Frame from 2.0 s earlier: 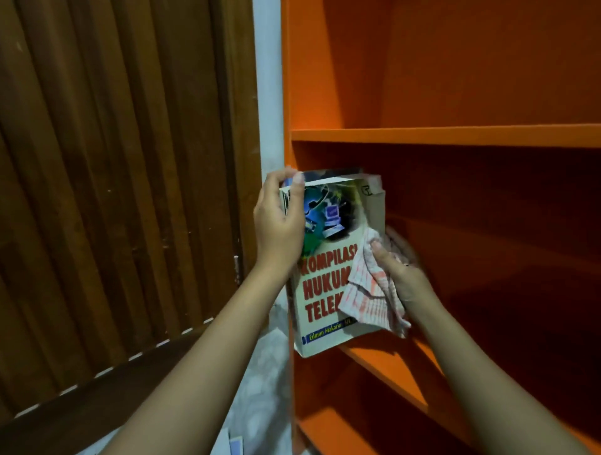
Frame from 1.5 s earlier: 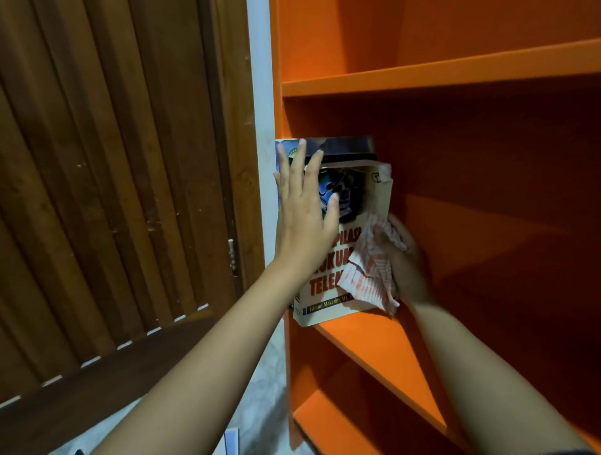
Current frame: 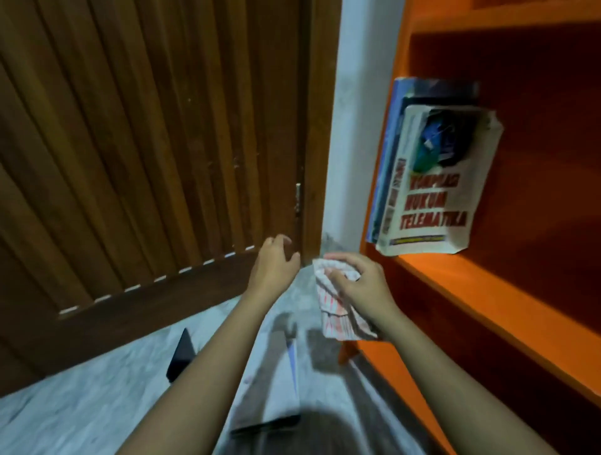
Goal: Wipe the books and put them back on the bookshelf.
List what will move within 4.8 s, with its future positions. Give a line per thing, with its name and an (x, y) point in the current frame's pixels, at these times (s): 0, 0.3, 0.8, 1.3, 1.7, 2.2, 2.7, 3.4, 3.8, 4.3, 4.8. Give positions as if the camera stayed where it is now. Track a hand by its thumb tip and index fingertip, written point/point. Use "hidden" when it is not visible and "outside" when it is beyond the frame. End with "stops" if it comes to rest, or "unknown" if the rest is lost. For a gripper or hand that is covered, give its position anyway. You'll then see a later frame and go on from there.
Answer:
white cloth with red stripes: (338, 302) (302, 369) (281, 399) (268, 417) (270, 398) (286, 350) (317, 304) (297, 270) (298, 332) (306, 327) (331, 343)
white Allah book with veiled face: (268, 383) (268, 383) (257, 378) (247, 385) (254, 376) (260, 329) (306, 304) (317, 298) (280, 281) (243, 282) (270, 283)
left hand: (298, 250)/(290, 240) (247, 347)/(240, 343) (237, 375)/(239, 373) (228, 377)/(227, 367) (234, 365)/(234, 347) (236, 313)/(230, 302) (274, 287)/(265, 260) (278, 279)/(269, 251) (251, 268)/(241, 248) (204, 272)/(196, 252) (223, 267)/(215, 240)
right hand: (330, 272)/(322, 260) (286, 347)/(283, 342) (278, 373)/(282, 365) (270, 388)/(277, 377) (273, 372)/(276, 366) (295, 326)/(296, 319) (312, 292)/(329, 260) (298, 266)/(292, 236) (297, 304)/(294, 280) (314, 322)/(295, 297) (304, 313)/(325, 263)

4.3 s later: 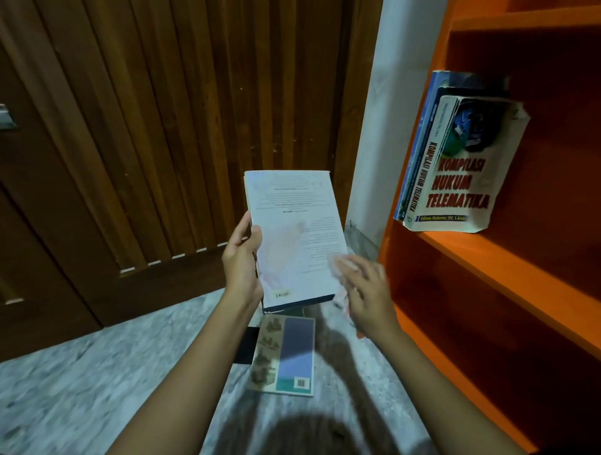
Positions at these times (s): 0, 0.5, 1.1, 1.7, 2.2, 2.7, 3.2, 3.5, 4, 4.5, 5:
white cloth with red stripes: (343, 281) (366, 292) (343, 278) (320, 287) (324, 239) (320, 259) (333, 312) (392, 270) (504, 206) (497, 203) (496, 210)
white Allah book with veiled face: (295, 238) (316, 240) (309, 248) (313, 236) (344, 261) (335, 242) (304, 231) (335, 227) (461, 176) (466, 179) (467, 178)
left hand: (263, 228)/(257, 212) (278, 225)/(271, 203) (341, 201)/(292, 172) (278, 194)/(267, 179) (297, 187)/(300, 173) (277, 185)/(284, 185) (231, 194)/(237, 193) (279, 164)/(286, 161) (450, 105)/(439, 78) (483, 128)/(454, 85) (480, 132)/(461, 84)
right hand: (349, 278)/(335, 256) (345, 265)/(364, 228) (333, 282)/(340, 233) (304, 278)/(315, 238) (324, 213)/(325, 190) (314, 248)/(311, 227) (328, 302)/(322, 286) (390, 227)/(397, 210) (514, 158)/(520, 149) (513, 156)/(527, 142) (509, 170)/(530, 155)

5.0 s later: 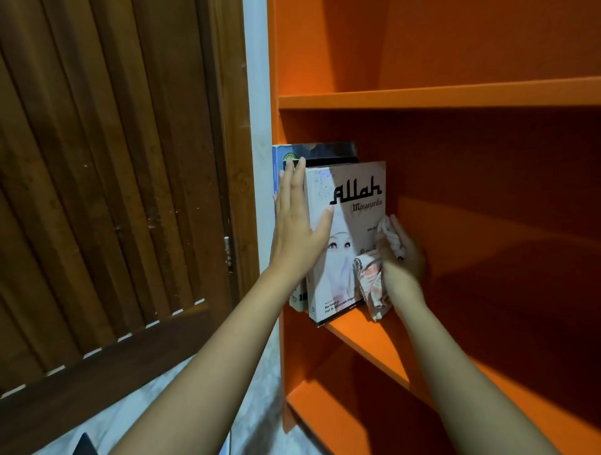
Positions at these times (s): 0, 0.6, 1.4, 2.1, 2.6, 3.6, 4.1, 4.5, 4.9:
white cloth with red stripes: (374, 274) (354, 260) outside outside (207, 419) (102, 346) (136, 403) outside (234, 389)
white Allah book with veiled face: (346, 239) (355, 229) stops
left hand: (331, 203)/(300, 158) (297, 203)/(287, 177) outside outside (103, 398)/(98, 368) (104, 340)/(98, 293) (91, 329)/(77, 284) (70, 325)/(53, 286) (48, 333)/(43, 285)
right hand: (375, 232)/(390, 214) (349, 211)/(351, 196) outside outside (195, 377)/(198, 370) (88, 306)/(92, 297) (132, 348)/(134, 338) (123, 433)/(121, 422) (217, 341)/(231, 299)

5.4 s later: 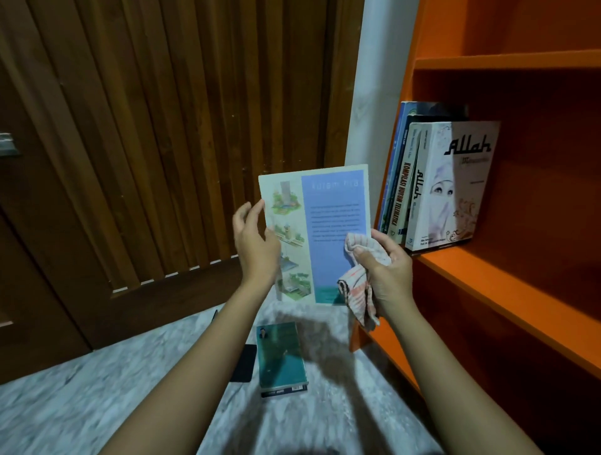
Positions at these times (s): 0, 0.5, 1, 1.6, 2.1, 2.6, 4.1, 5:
white cloth with red stripes: (360, 280) (333, 292) (316, 292) (305, 248) (317, 241) (298, 291) (491, 235) (479, 235)
blue and green kolam hias book: (317, 235) (309, 259) (309, 232) (317, 266) (318, 262) (307, 244) (440, 202) (452, 197)
left hand: (268, 224)/(262, 199) (323, 216)/(286, 191) (279, 211)/(261, 191) (269, 197)/(269, 179) (277, 191)/(284, 176) (251, 191)/(256, 183) (393, 129)/(397, 113) (446, 151)/(431, 115)
right hand: (354, 250)/(364, 233) (334, 278)/(337, 251) (319, 286)/(319, 259) (308, 213)/(315, 195) (318, 211)/(329, 192) (293, 261)/(299, 245) (490, 191)/(501, 168) (490, 201)/(503, 190)

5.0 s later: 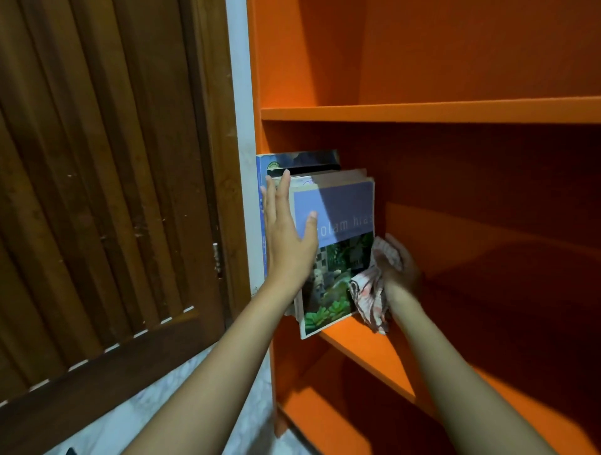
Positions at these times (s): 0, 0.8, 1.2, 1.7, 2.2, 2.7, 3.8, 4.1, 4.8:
white cloth with red stripes: (374, 289) (341, 304) outside outside outside outside (170, 312) (117, 353) (126, 431)
teal Arbitrase Online book: outside outside outside outside outside (163, 436) (132, 352) (159, 340) (151, 327)
left hand: (313, 209)/(286, 169) (259, 244)/(253, 227) (177, 411)/(172, 402) outside outside outside/(130, 448) (42, 379)/(30, 344) (77, 368)/(66, 335) (78, 360)/(65, 329)
right hand: (376, 251)/(386, 235) (336, 261)/(336, 246) (222, 415)/(218, 402) outside outside (192, 439)/(192, 422) (174, 262)/(174, 247) (103, 303)/(95, 282) (123, 378)/(119, 360)

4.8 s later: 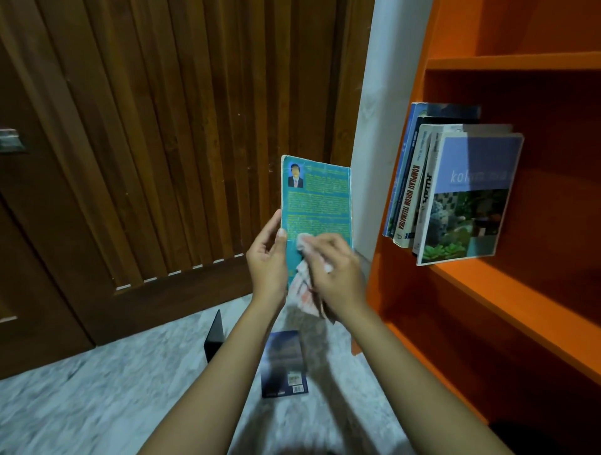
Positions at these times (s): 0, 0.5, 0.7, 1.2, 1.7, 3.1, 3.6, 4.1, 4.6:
white cloth with red stripes: (306, 281) (304, 299) (319, 289) (375, 305) (357, 280) (335, 288) (330, 287) (349, 243) (320, 277)
teal Arbitrase Online book: (316, 225) (310, 222) (303, 223) (301, 232) (313, 241) (316, 266) (306, 277) (310, 277) (307, 268)
left hand: (284, 230)/(276, 210) (277, 236)/(272, 216) (275, 236)/(268, 219) (264, 241)/(259, 224) (274, 245)/(274, 226) (327, 229)/(298, 199) (273, 221)/(261, 196) (264, 212)/(276, 203) (262, 209)/(275, 208)
right hand: (306, 249)/(303, 238) (304, 277)/(296, 264) (321, 267)/(318, 256) (375, 267)/(373, 257) (352, 246)/(356, 230) (330, 281)/(332, 261) (325, 266)/(322, 254) (349, 212)/(351, 216) (311, 268)/(312, 268)

